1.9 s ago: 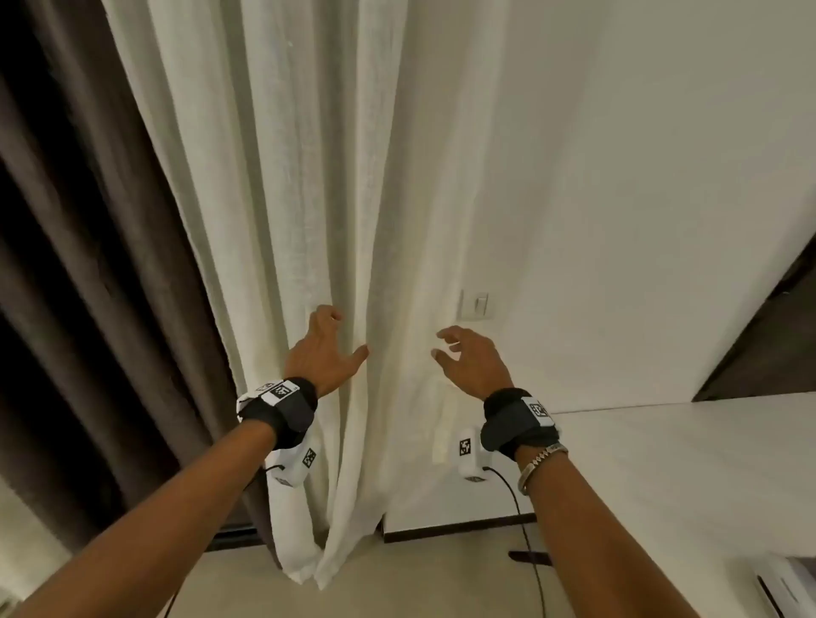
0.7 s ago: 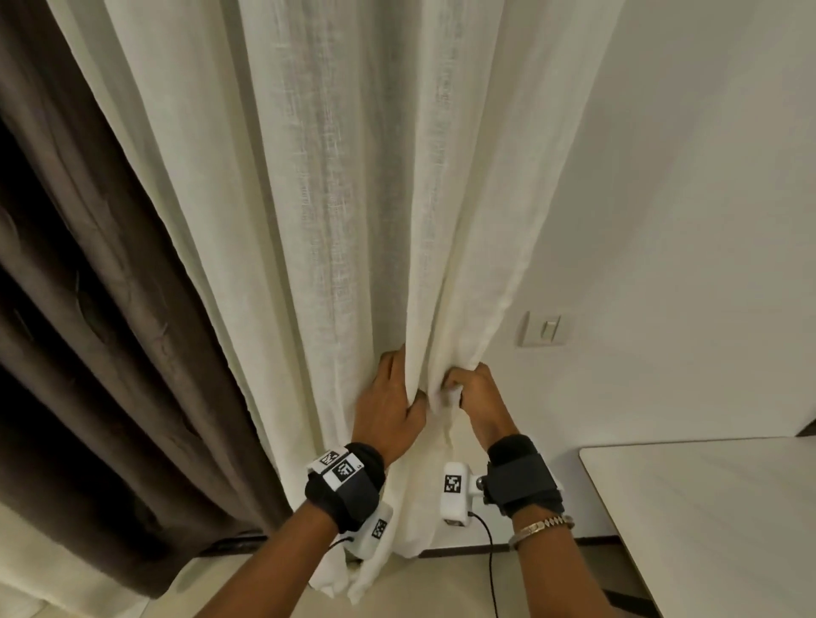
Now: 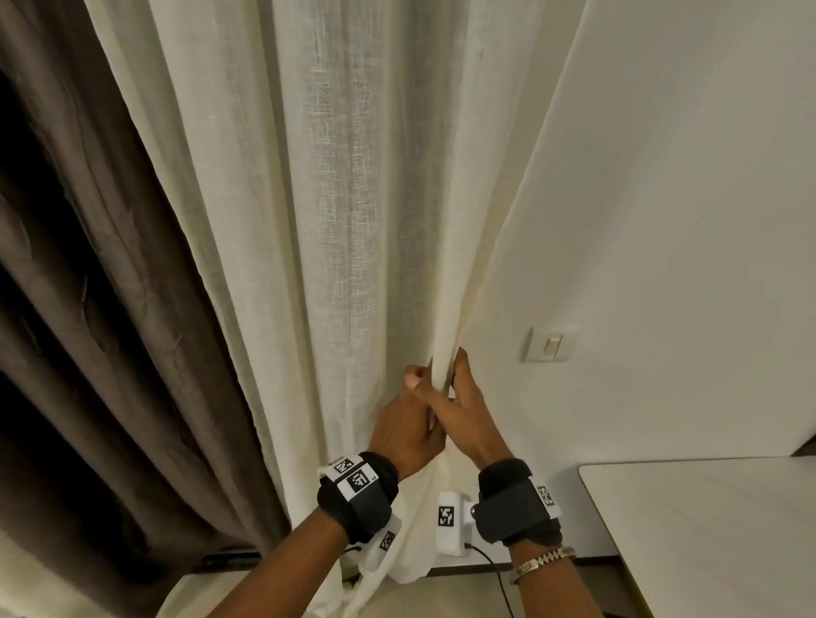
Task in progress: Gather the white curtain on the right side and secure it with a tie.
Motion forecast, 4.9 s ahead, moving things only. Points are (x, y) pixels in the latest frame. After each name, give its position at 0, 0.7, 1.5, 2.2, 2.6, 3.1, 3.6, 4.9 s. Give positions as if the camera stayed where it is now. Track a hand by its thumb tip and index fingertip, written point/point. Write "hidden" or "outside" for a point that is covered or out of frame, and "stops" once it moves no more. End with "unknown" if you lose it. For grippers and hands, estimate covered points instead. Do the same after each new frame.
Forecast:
white sheer curtain: (357, 242) (354, 271) (357, 311) (356, 303) (391, 310) (376, 315) (372, 323) (367, 322)
white fabric curtain tie: hidden hidden hidden hidden hidden (414, 467) (438, 452) (407, 455)
left hand: (446, 413)/(443, 377) (363, 373)/(346, 346) (307, 396)/(267, 389) (333, 406)/(290, 385) (397, 422)/(376, 386) (393, 427)/(383, 412) (397, 439)/(381, 422) (371, 420)/(351, 404)
right hand: (417, 375)/(434, 347) (438, 342)/(436, 336) (437, 371)/(434, 365) (433, 375)/(425, 379) (415, 391)/(417, 378) (401, 489)/(406, 466) (451, 448)/(457, 444) (388, 457)/(396, 454)

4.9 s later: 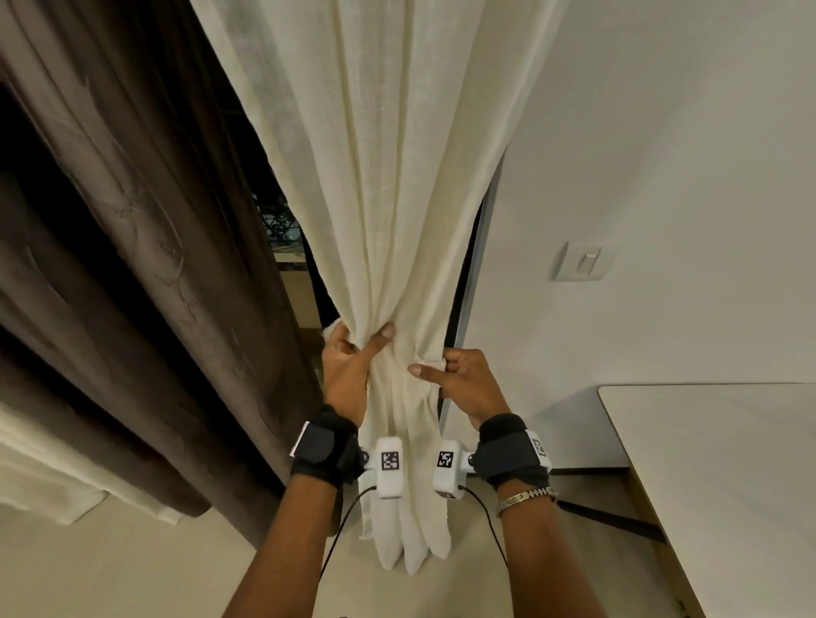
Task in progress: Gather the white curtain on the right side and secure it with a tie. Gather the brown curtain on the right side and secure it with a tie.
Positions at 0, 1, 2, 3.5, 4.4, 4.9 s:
white sheer curtain: (389, 229) (419, 228) (423, 228) (392, 223) (398, 214) (398, 214)
brown curtain: (140, 280) (140, 280) (140, 280) (140, 280) outside outside
white fabric curtain tie: (431, 366) (401, 386) (440, 367) (401, 342) stops
left hand: (395, 332)/(374, 317) (416, 376)/(423, 364) (442, 363)/(446, 361) (335, 281)/(334, 303) (116, 339)/(101, 333) (134, 297)/(103, 270)
right hand: (412, 369)/(419, 366) (439, 338)/(446, 348) (436, 363)/(436, 354) (460, 264)/(460, 273) (132, 309)/(253, 225) (230, 253)/(216, 263)

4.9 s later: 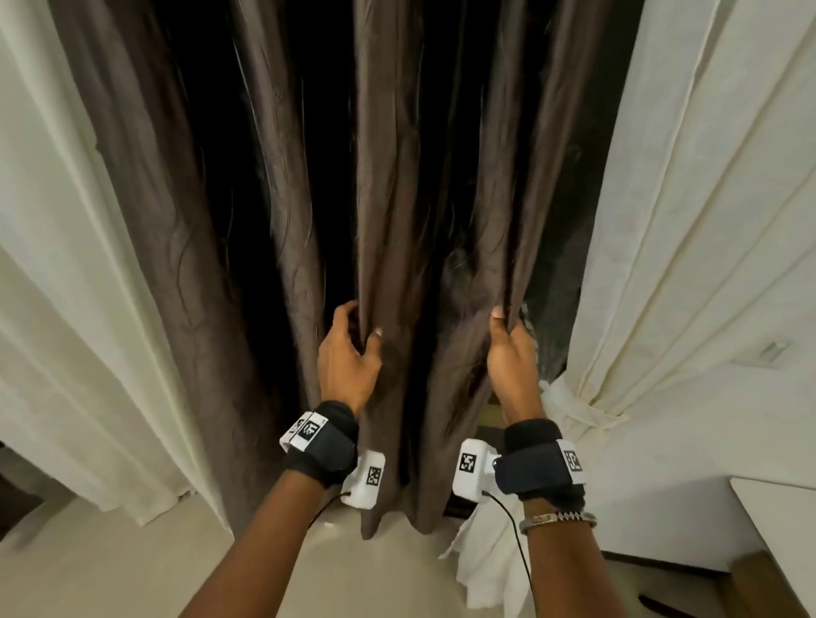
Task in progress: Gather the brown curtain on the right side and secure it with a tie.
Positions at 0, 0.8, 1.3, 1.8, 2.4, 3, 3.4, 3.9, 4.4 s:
brown curtain: (351, 242) (342, 228) (282, 226) (283, 216) (294, 142) outside outside outside outside
brown curtain tie with white tabs: hidden hidden hidden (283, 128) (283, 128) (283, 128) (283, 128) (268, 134) (410, 128)
left hand: (382, 329)/(359, 302) (337, 327)/(283, 313) (363, 366)/(372, 337) (294, 331)/(271, 303) (340, 256)/(306, 208) (355, 165)/(318, 81) (346, 173)/(334, 76) (349, 138)/(325, 55) (368, 133)/(324, 57)
right hand: (499, 306)/(485, 313) (439, 315)/(426, 326) (347, 311)/(354, 317) (384, 303)/(400, 308) (358, 272)/(356, 274) (349, 268)/(356, 208) (368, 114)/(342, 65) (348, 127)/(330, 114) (386, 108)/(363, 108)

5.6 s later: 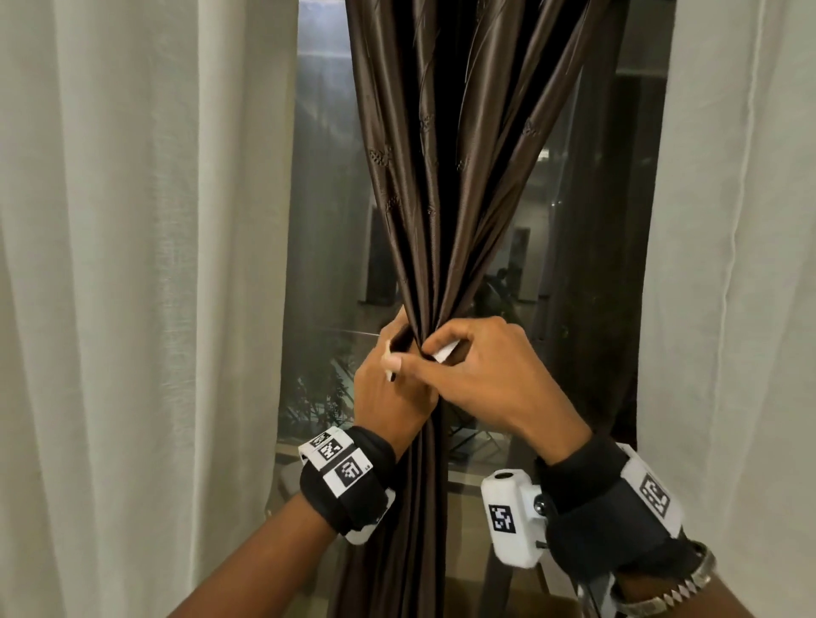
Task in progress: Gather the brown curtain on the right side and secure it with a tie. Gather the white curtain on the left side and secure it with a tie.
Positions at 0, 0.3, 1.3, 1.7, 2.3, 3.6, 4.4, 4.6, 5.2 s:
brown curtain: (440, 242) (441, 248) (446, 249) (446, 252) (454, 237) (436, 248) (235, 490) stops
white sheer curtain: (153, 293) (153, 293) (153, 293) (153, 293) (153, 293) (153, 293) (153, 293) (153, 293) outside
brown curtain tie with white tabs: (427, 350) (424, 351) (448, 354) (455, 351) (454, 330) (429, 340) (429, 340) (429, 340) hidden
left hand: (445, 359)/(437, 321) (441, 383)/(434, 332) (454, 368)/(443, 340) (447, 359)/(435, 353) (452, 335)/(442, 337) (404, 253)/(382, 281) (197, 407)/(207, 395) (99, 490)/(103, 480) (145, 524)/(137, 484)
right hand: (394, 360)/(420, 353) (421, 334)/(433, 346) (453, 331)/(444, 332) (461, 333)/(467, 310) (455, 330)/(457, 317) (478, 245)/(486, 258) (261, 388)/(262, 406) (177, 463)/(248, 419) (172, 478)/(189, 483)

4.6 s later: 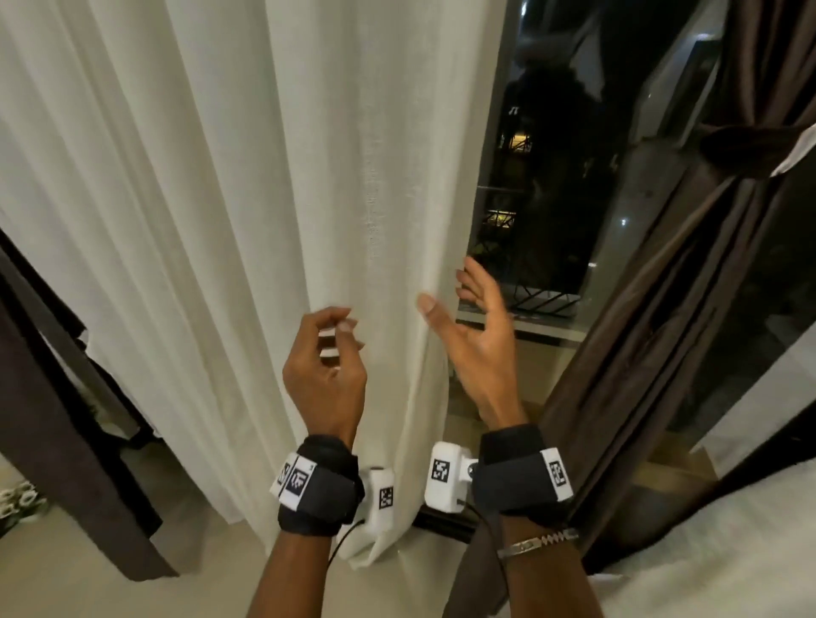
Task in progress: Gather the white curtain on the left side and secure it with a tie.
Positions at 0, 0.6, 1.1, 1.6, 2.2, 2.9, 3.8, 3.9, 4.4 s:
white sheer curtain: (331, 242) (332, 250) (327, 220) (321, 224) (304, 208) (349, 216) (311, 245) (311, 243) (318, 250)
left hand: (343, 322)/(346, 313) (356, 353)/(341, 320) (308, 300)/(294, 284) (371, 342)/(375, 322) (269, 283)/(230, 263) (323, 314)/(320, 281) (321, 312)/(318, 303) (320, 313)/(319, 307) (326, 332)/(339, 329)
right hand: (423, 300)/(465, 259) (382, 316)/(389, 321) (426, 280)/(423, 286) (331, 298)/(366, 290) (373, 283)/(391, 290) (369, 284)/(379, 282) (355, 364)/(356, 353) (368, 353)/(367, 346) (352, 345)/(352, 325)

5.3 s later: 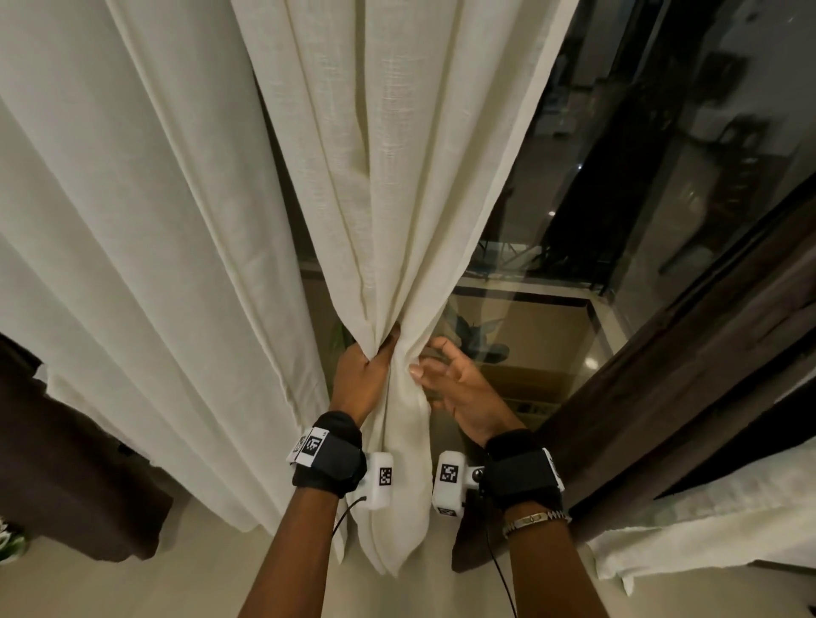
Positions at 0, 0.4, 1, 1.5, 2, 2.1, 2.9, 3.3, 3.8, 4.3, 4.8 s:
white sheer curtain: (389, 242) (384, 240) (383, 230) (388, 213) (423, 208) (427, 205) (413, 220) (409, 223) (413, 224) (400, 229) (384, 197)
white fabric curtain tie: (414, 367) (409, 360) (422, 352) (304, 313) (439, 306) (469, 335) (448, 354) (434, 357) (430, 354) (401, 368) (401, 368)
left hand: (397, 327)/(399, 325) (405, 342)/(401, 319) (400, 325)/(376, 305) (365, 308)/(353, 338) (461, 322)/(435, 267) (472, 333)/(466, 277) (449, 347)/(457, 341) (432, 349)/(439, 340) (426, 342)/(433, 334) (343, 252)/(339, 242) (332, 288)/(324, 262)
right hand: (412, 373)/(412, 350) (397, 372)/(394, 354) (410, 352)/(407, 349) (421, 341)/(421, 337) (437, 343)/(425, 344) (441, 345)/(430, 336) (431, 347)/(428, 350) (435, 359)/(428, 346) (448, 352)/(436, 346) (461, 245)/(461, 232) (425, 245)/(431, 280)

